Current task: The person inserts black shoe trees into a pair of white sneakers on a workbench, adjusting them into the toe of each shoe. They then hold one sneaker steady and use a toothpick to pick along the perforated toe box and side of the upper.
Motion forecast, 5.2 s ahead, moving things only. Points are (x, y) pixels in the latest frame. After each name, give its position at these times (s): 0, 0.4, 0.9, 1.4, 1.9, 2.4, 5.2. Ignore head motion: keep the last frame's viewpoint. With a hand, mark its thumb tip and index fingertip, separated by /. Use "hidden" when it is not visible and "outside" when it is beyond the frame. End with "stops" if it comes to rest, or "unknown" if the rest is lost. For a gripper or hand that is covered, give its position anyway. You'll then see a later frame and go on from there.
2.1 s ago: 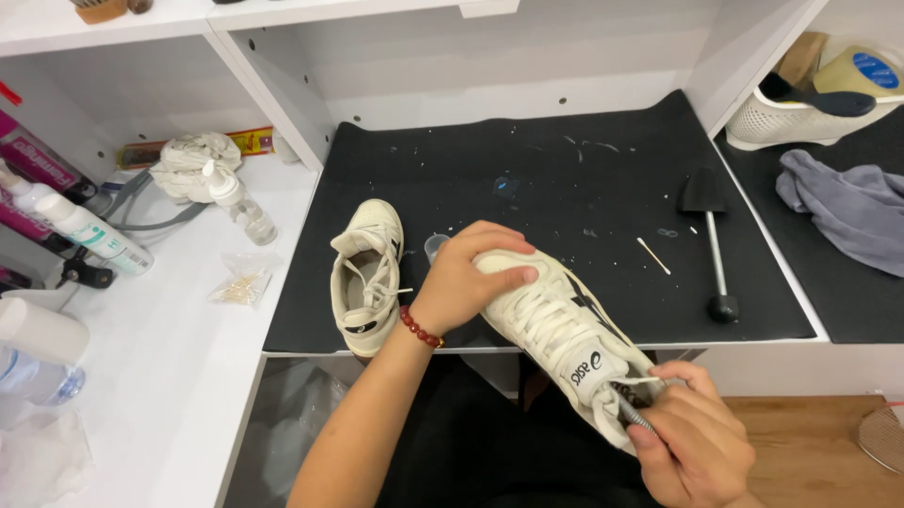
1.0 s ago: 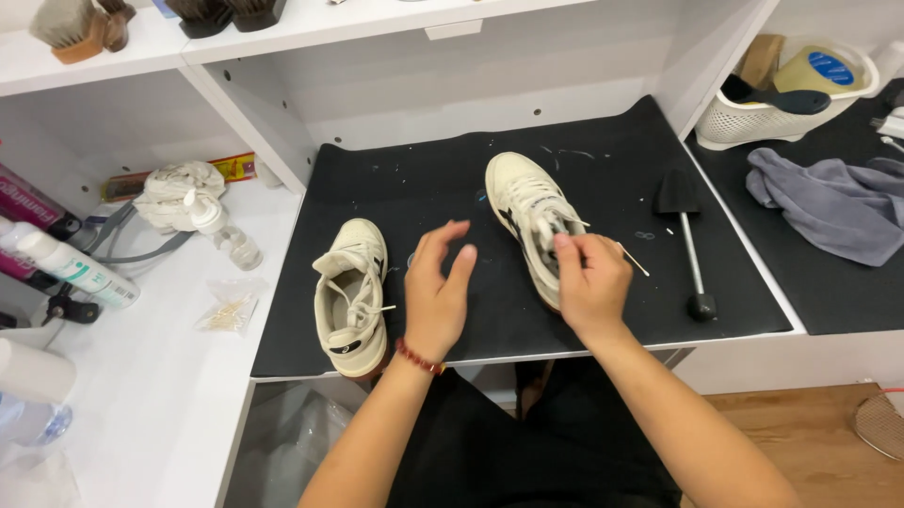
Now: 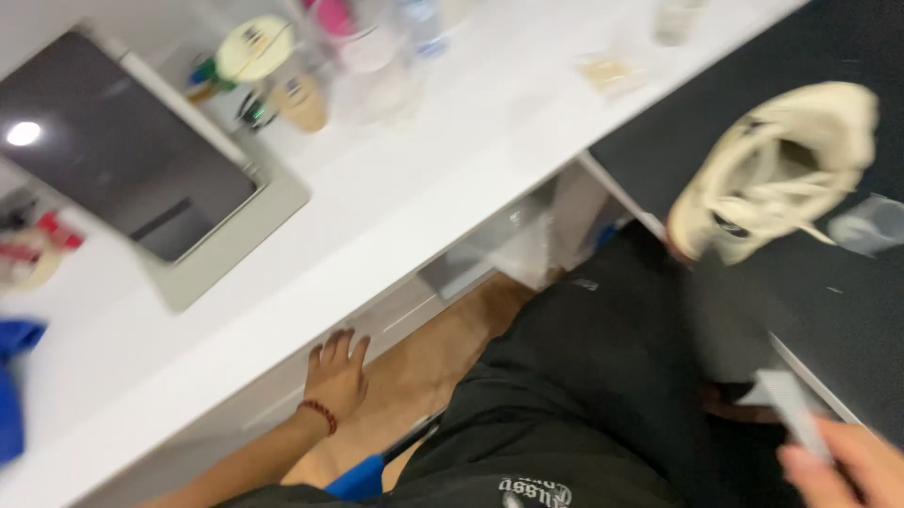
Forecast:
black shoe tree with spring rod: (726, 481) (440, 379) (385, 380) (339, 407) (312, 421) (312, 421) hidden
white drawer: (332, 364) (337, 372) (286, 435) (297, 458) (297, 458) (297, 458) hidden
left hand: (363, 377)/(367, 338) (331, 398)/(317, 383) (321, 420)/(316, 409) (326, 442)/(303, 422) (272, 426)/(268, 423) (257, 457)/(252, 460) (526, 317)/(537, 304)

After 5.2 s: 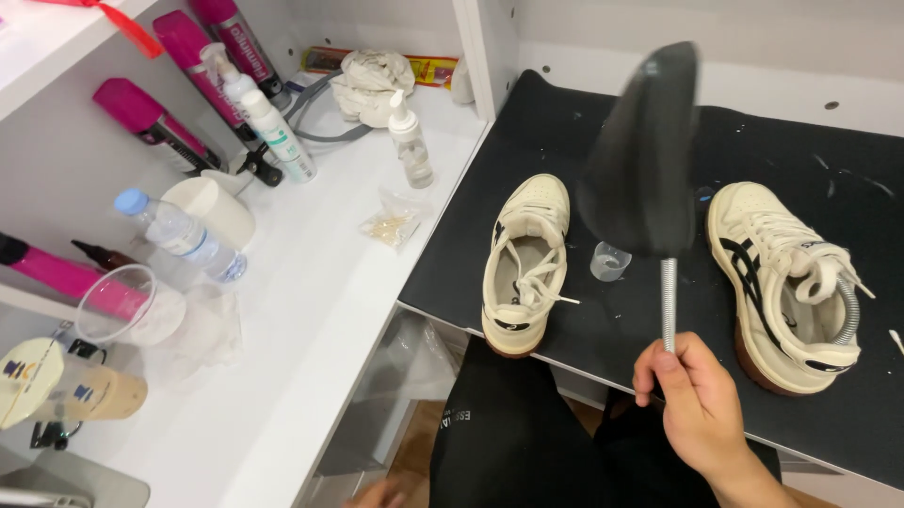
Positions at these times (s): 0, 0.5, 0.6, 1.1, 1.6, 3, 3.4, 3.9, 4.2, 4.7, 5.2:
white sneaker with black stripes: (525, 264) (525, 264) (525, 264) (523, 258) (573, 311) (581, 292) (584, 282) (565, 299) (559, 295) (551, 272) (544, 286)
black shoe tree with spring rod: (664, 247) (659, 318) (705, 334) (720, 369) (764, 332) (623, 248) (603, 218) (616, 293) (621, 280) (637, 290) (682, 356)
left hand: (413, 465)/(415, 446) (521, 248)/(519, 241) (523, 252)/(531, 241) (518, 237)/(529, 229) (585, 271)/(595, 239) (516, 302)/(549, 229) (523, 302)/(550, 224) (515, 300)/(542, 235) (512, 231)/(519, 231) (651, 318)/(663, 271) (684, 331)/(642, 306)
right hand: (664, 356)/(653, 370) (729, 416)/(721, 412) (779, 443)/(768, 426) (880, 502)/(866, 462) outside (641, 260)/(634, 246) (636, 235)/(616, 223) (649, 298)/(627, 286) (642, 297)/(626, 278) (649, 303)/(627, 279) (664, 383)/(654, 281)

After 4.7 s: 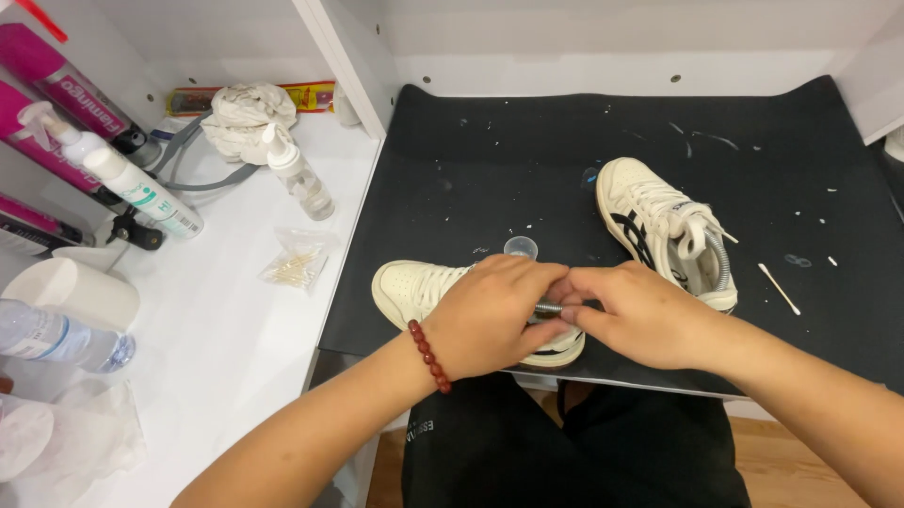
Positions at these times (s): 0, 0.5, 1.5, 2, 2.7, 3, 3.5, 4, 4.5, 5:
white sneaker with black stripes: (665, 233) (665, 233) (665, 233) (665, 233) (665, 233) (665, 233) (665, 233) (665, 233) (665, 233) (671, 266)
white sneaker with black stripes: (466, 305) (474, 316) (507, 317) (507, 313) (498, 316) (495, 309) (543, 344) (606, 467) (585, 473) (509, 384)
black shoe tree with spring rod: (720, 257) (720, 257) (720, 257) (720, 257) (720, 257) (720, 257) (720, 257) (720, 257) (720, 257) (726, 277)
black shoe tree with spring rod: (548, 310) (605, 364) (571, 308) (570, 327) (545, 329) (542, 324) (597, 345) outside outside (513, 468)
left hand: (565, 340)/(565, 289) (600, 342)/(559, 320) (572, 311)/(524, 316) (570, 333)/(523, 334) (541, 336)/(528, 335) (557, 332)/(553, 332) (497, 352)/(481, 311) (550, 425)/(541, 330) (529, 377)/(512, 326) (449, 260)/(472, 251)
right hand: (563, 319)/(540, 297) (594, 397)/(565, 292) (561, 373)/(593, 320) (560, 372)/(604, 332) (558, 372)/(577, 321) (555, 370)/(571, 321) (604, 401)/(635, 338) outside/(700, 495) outside (691, 333)/(743, 276)

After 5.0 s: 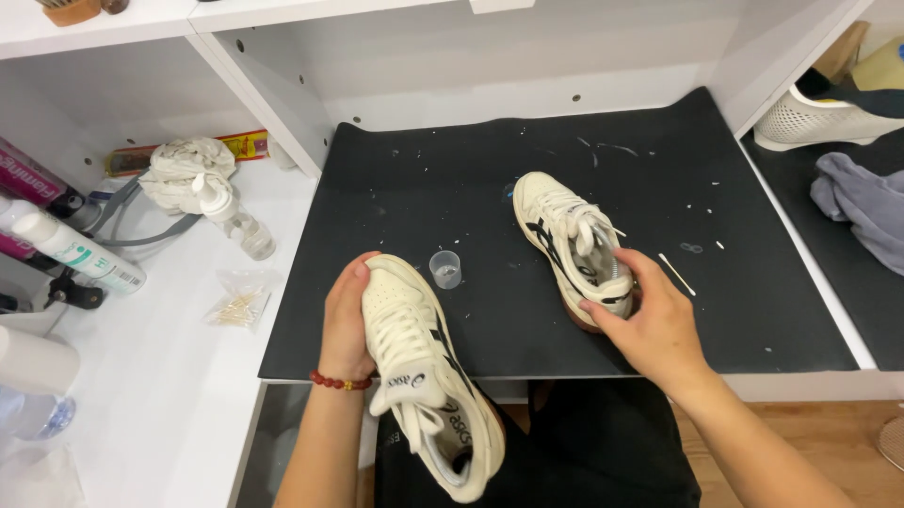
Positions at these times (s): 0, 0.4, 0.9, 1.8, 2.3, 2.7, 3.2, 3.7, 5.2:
white sneaker with black stripes: (572, 248) (573, 243) (574, 258) (595, 320) (589, 313) (578, 279) (591, 281) (591, 284) (569, 270)
white sneaker with black stripes: (428, 374) (391, 304) (384, 299) (381, 305) (388, 298) (363, 215) (376, 189) (394, 184) (385, 202)
black shoe tree with spring rod: (610, 251) (618, 247) (634, 279) (642, 397) (642, 378) (633, 314) (653, 298) (652, 299) (604, 254)
black shoe tree with spring rod: (435, 452) (402, 348) (394, 352) (397, 395) (398, 378) (356, 227) (348, 244) (364, 248) (355, 208)
cotton swab: (677, 274) (677, 274) (677, 274) (677, 274) (677, 274) (677, 274) (677, 274) (677, 274) (658, 258)
left hand: (359, 265)/(383, 255) (338, 215)/(360, 224) (328, 214)/(348, 212) (325, 236)/(352, 207) (347, 220)/(352, 192) (336, 148)/(347, 149) (376, 115)/(383, 110) (400, 103)/(410, 104) (543, 360)/(547, 306)
right hand: (583, 305)/(620, 248) (592, 298)/(620, 237) (616, 314)/(633, 281) (657, 375)/(661, 370) (642, 371)/(650, 362) (612, 341)/(638, 318) (617, 339)/(641, 313) (615, 339)/(643, 299) (661, 252)/(673, 241)

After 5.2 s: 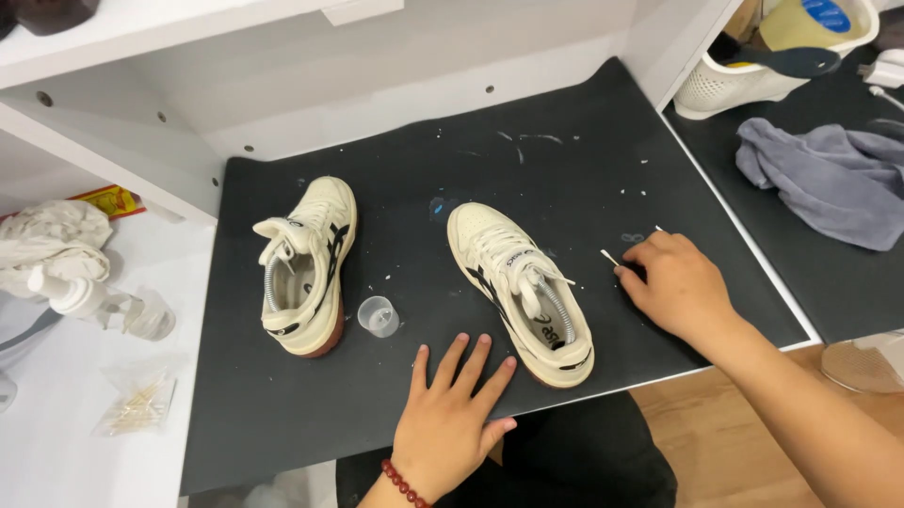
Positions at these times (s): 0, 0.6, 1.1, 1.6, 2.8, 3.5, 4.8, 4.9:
cotton swab: (616, 262) (515, 189) (530, 198) (516, 205) (465, 280) (467, 291) (492, 265) (496, 257)
small clear plastic cup: (379, 316) (351, 295) (364, 298) (439, 299) (462, 295) (464, 296) (452, 279) (446, 272)
left hand: (516, 423)/(508, 359) (392, 323)/(361, 283) (367, 314)/(352, 276) (442, 317)/(427, 274) (472, 289)/(435, 272) (474, 292)/(446, 273) (467, 287)/(426, 246) (455, 284)/(422, 233)
right hand: (618, 265)/(629, 250) (530, 196)/(521, 189) (545, 201)/(535, 198) (531, 207)/(527, 192) (485, 292)/(483, 266) (482, 298)/(478, 278) (522, 258)/(523, 246) (524, 248)/(523, 245)

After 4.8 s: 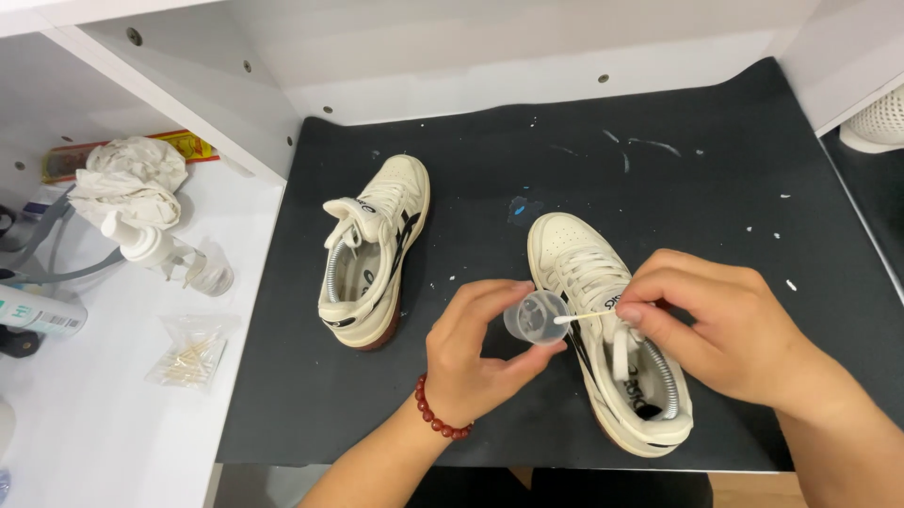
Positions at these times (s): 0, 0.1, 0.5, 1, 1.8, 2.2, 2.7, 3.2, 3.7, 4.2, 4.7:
white sneaker with black stripes: (607, 333) (607, 333) (607, 333) (607, 353) outside outside outside outside (497, 478) (525, 443) (519, 447)
black shoe tree with spring rod: (662, 375) (662, 375) (662, 375) (671, 451) outside outside outside outside outside (399, 479) (398, 485)
cotton swab: (588, 315) (595, 306) (659, 191) (674, 216) outside outside outside outside (597, 440) (604, 400) (593, 392)
small clear plastic cup: (535, 319) (527, 305) (484, 321) (478, 327) stops
left hand: (558, 339)/(523, 287) (540, 327)/(516, 265) (505, 356)/(488, 283) (626, 466)/(555, 339) outside outside outside outside (510, 415)/(573, 364) (528, 355)/(585, 326) (526, 358)/(581, 330)
right hand: (628, 317)/(631, 303) (632, 304)/(631, 301) (675, 209)/(664, 217) (682, 239)/(662, 242) outside outside outside outside (618, 445)/(612, 437) (627, 402)/(622, 388) (626, 392)/(620, 388)

